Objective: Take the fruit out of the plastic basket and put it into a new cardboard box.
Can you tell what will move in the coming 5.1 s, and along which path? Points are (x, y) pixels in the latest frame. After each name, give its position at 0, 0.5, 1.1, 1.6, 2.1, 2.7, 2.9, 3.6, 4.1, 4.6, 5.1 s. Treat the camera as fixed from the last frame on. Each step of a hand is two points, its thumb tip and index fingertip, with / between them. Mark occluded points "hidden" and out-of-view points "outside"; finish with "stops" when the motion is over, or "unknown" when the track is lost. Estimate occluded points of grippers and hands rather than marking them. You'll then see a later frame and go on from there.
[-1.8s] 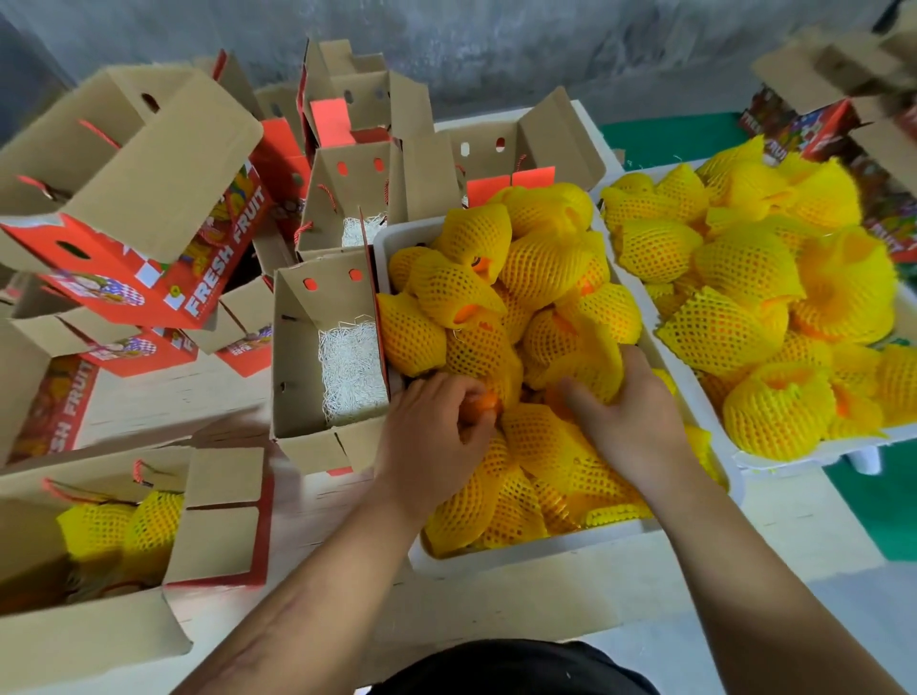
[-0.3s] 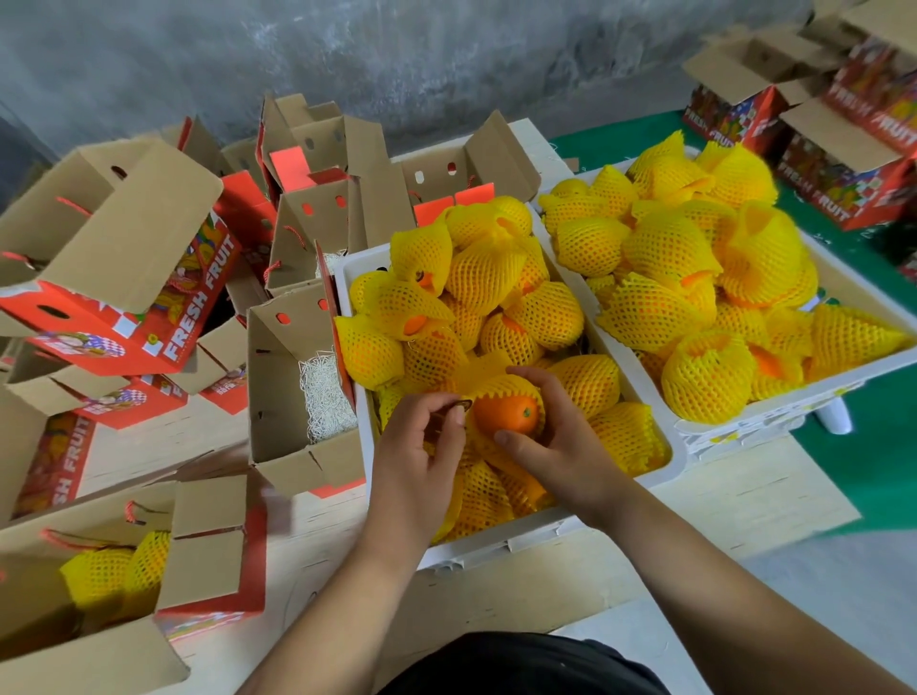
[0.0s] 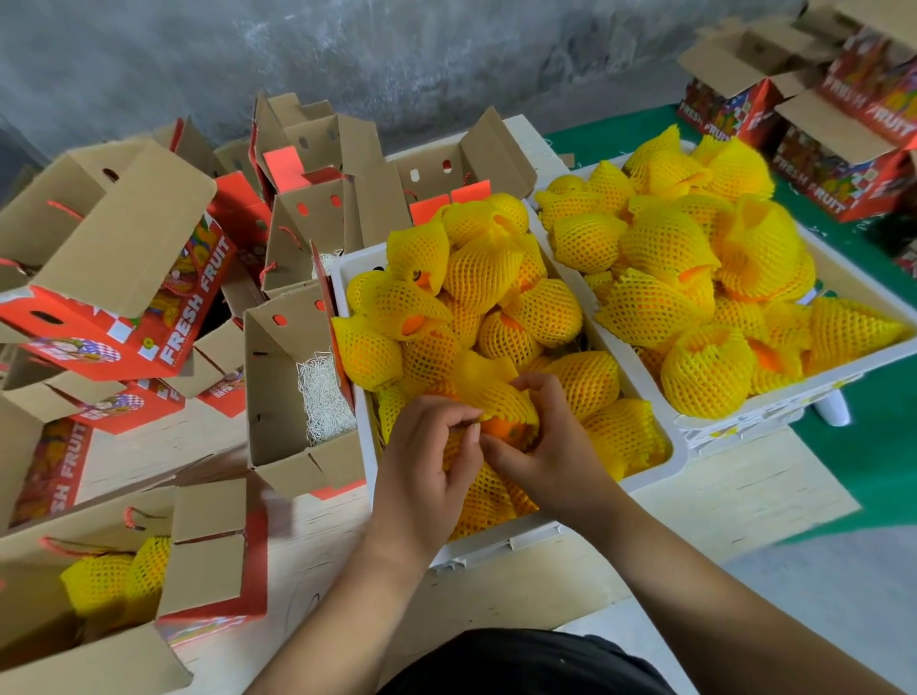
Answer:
orange in yellow foam net: (496, 404) (495, 399) (463, 405) (451, 415) (325, 428) (51, 566) (61, 567) (90, 562) (77, 659) (76, 645) hidden
orange in yellow foam net: (580, 383) (580, 383) (580, 383) (567, 386) (302, 445) outside (69, 577) outside outside outside (35, 640)
left hand: (472, 425)/(472, 415) (474, 444)/(468, 425) (480, 411)/(450, 391) (456, 427)/(454, 395) (318, 447)/(311, 423) (17, 615)/outside (31, 604)/outside (23, 607)/outside outside outside (69, 636)/(98, 629)
right hand: (475, 438)/(510, 391) (484, 452)/(514, 371) (485, 464)/(499, 361) (575, 411)/(576, 350) (312, 460)/(341, 409) (26, 585)/(89, 543) (111, 583)/(196, 534) (14, 574)/(70, 572) outside/(50, 651) (16, 681)/(31, 631) (161, 611)/(192, 579)

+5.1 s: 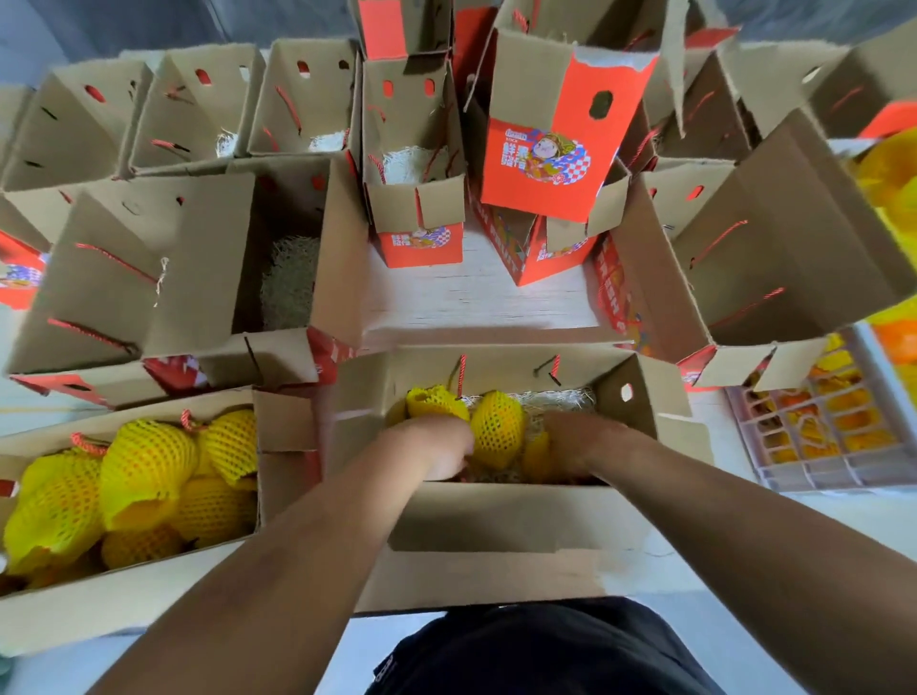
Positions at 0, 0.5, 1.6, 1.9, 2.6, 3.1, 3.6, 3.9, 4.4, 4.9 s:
orange in yellow foam net: (545, 453) (549, 419) (558, 417) stops
left hand: (457, 454)/(460, 455) (478, 443)/(485, 449) (590, 400)/(601, 398) (753, 378)/(786, 360) outside outside outside outside outside outside
right hand: (538, 457)/(541, 435) (549, 426)/(550, 421) (608, 403)/(597, 387) (786, 379)/(786, 359) outside outside outside outside outside outside

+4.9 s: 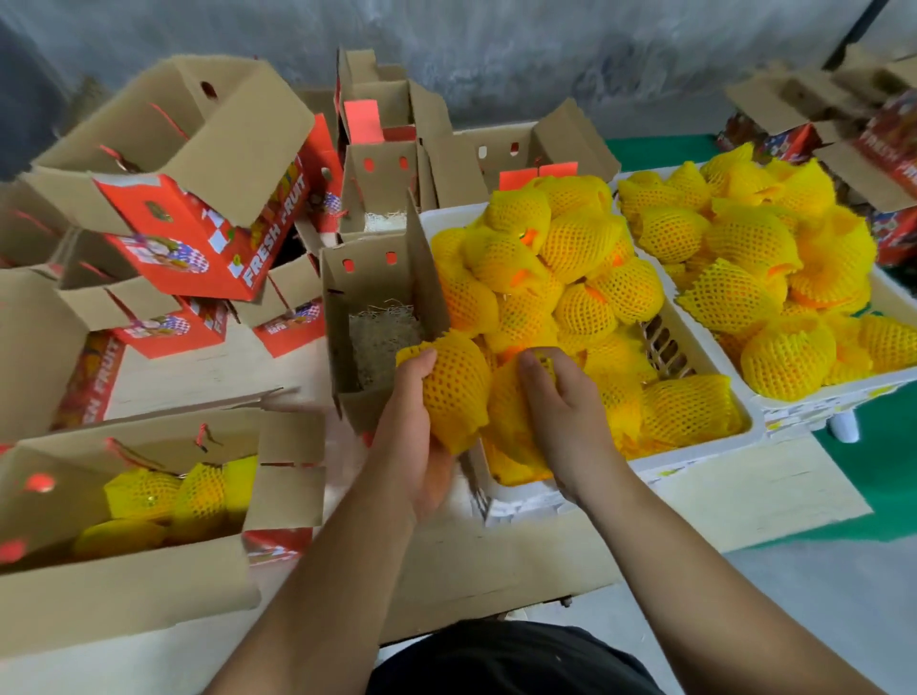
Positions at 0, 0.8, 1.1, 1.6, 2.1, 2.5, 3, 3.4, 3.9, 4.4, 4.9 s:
orange in yellow foam net: (450, 387) (39, 511) (161, 519) (151, 534) hidden hidden hidden hidden hidden hidden hidden
orange in yellow foam net: (521, 408) (170, 481) (173, 489) (158, 493) (148, 497) (122, 484) (134, 498) (163, 503) (221, 520) (204, 499) (210, 535)
left hand: (441, 348)/(463, 345) (126, 492)/(145, 476) (167, 523)/(209, 497) (152, 515)/(205, 504) (148, 447)/(183, 447) (79, 433)/(147, 432) (119, 452)/(142, 445) (137, 480)/(185, 486) (143, 529)/(157, 540) (158, 532)/(150, 552) (195, 518)/(238, 498)
right hand: (528, 356)/(515, 375) (196, 432)/(174, 433) (183, 442)/(183, 442) (171, 448)/(171, 445) (163, 431)/(169, 445) (98, 463)/(126, 448) (55, 490)/(124, 461) (91, 536)/(165, 476) (218, 536)/(229, 496) (216, 528)/(210, 469) (211, 557)/(210, 528)

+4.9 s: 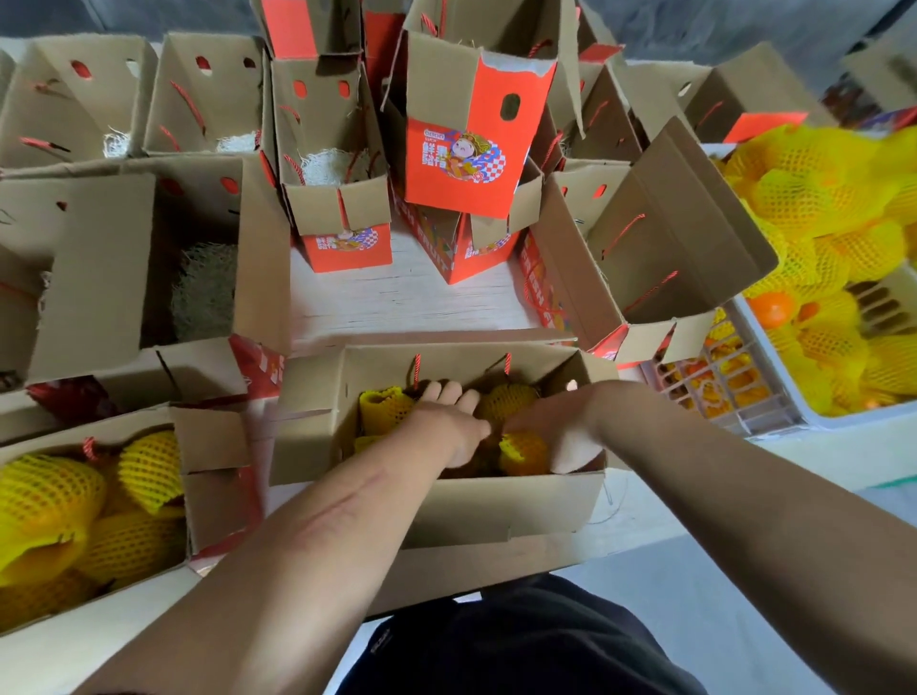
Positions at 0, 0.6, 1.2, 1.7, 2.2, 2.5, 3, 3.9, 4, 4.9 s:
orange in yellow foam net: (523, 450) (506, 461) hidden hidden hidden hidden hidden hidden hidden hidden
orange in yellow foam net: hidden hidden (852, 197) (852, 197) (852, 197) (852, 197) (852, 197) (852, 197) (852, 197) (888, 201)
left hand: (461, 435)/(479, 419) (452, 457)/(441, 473) (732, 347)/(729, 357) (823, 329)/(801, 337) (832, 311)/(817, 328) (843, 297)/(808, 316) (837, 303)/(802, 319) outside/(911, 304) outside (907, 306)/(829, 296)
right hand: (545, 468)/(507, 444) (506, 467)/(512, 462) (724, 363)/(714, 353) (891, 356)/(875, 319) (916, 363)/(907, 316) (894, 319)/(897, 290) outside outside/(898, 286) outside (851, 233)/(893, 171)

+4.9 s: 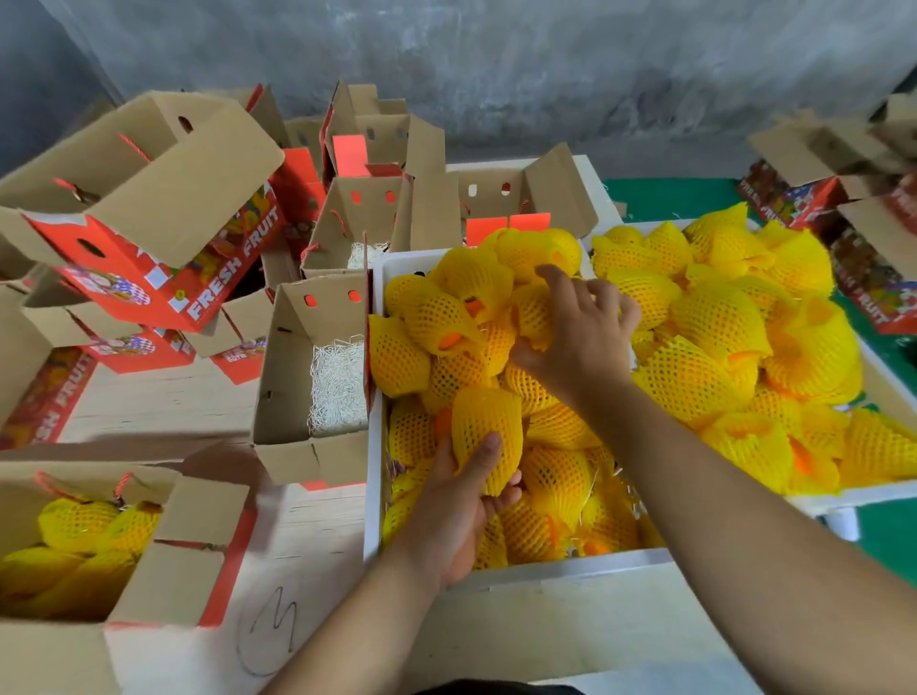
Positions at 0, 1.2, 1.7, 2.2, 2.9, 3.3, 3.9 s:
orange in yellow foam net: (486, 434) outside outside outside outside (11, 510) (24, 523)
orange in yellow foam net: (542, 311) (16, 521) (43, 536) outside outside (100, 526) (83, 538)
left hand: (505, 439)/(485, 417) outside/(21, 462) (35, 517)/(67, 492) outside/(36, 474) outside/(12, 491) (36, 511)/(74, 510) (38, 502)/(41, 500)
right hand: (511, 345)/(545, 279) (27, 475)/(24, 473) (48, 499)/(54, 504) outside/(38, 507) outside (64, 560)/(91, 493) (58, 530)/(56, 503)

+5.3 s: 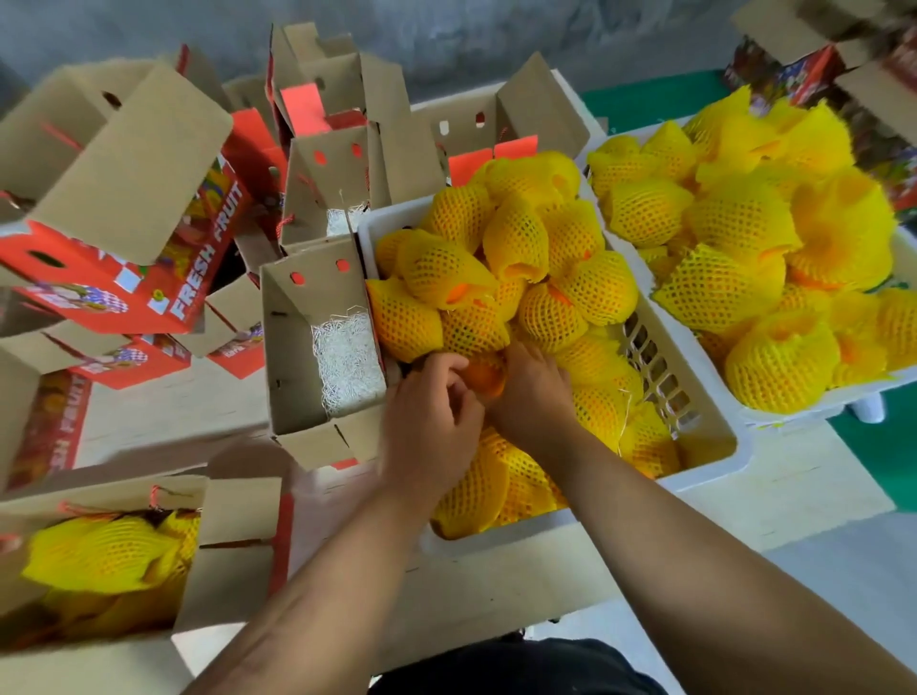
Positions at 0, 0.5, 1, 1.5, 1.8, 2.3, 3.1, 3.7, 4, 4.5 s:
bare orange: (483, 375) (530, 404) (550, 421) (571, 440) (585, 452) (636, 407) (568, 411) (586, 399) (557, 398) (567, 395)
yellow foam net sleeve: hidden (506, 373) (492, 374) (524, 388) (546, 390) (549, 364) (532, 344) (574, 378) (568, 374) (566, 379)
left hand: (468, 399)/(466, 372) (487, 403)/(474, 384) (482, 401)/(476, 395) (514, 409)/(474, 371) (552, 428)/(533, 406) (516, 379)/(518, 375) (517, 398)/(530, 377) (537, 399)/(532, 387) (523, 396)/(518, 384) (535, 411)/(531, 402)
right hand: (465, 388)/(502, 369) (532, 388)/(539, 357) (494, 381)/(514, 329) (566, 379)/(552, 367) (567, 401)/(546, 392) (647, 358)/(588, 368) (576, 445)/(567, 375) (576, 403)/(575, 379) (527, 426)/(564, 376) (545, 425)/(568, 376)

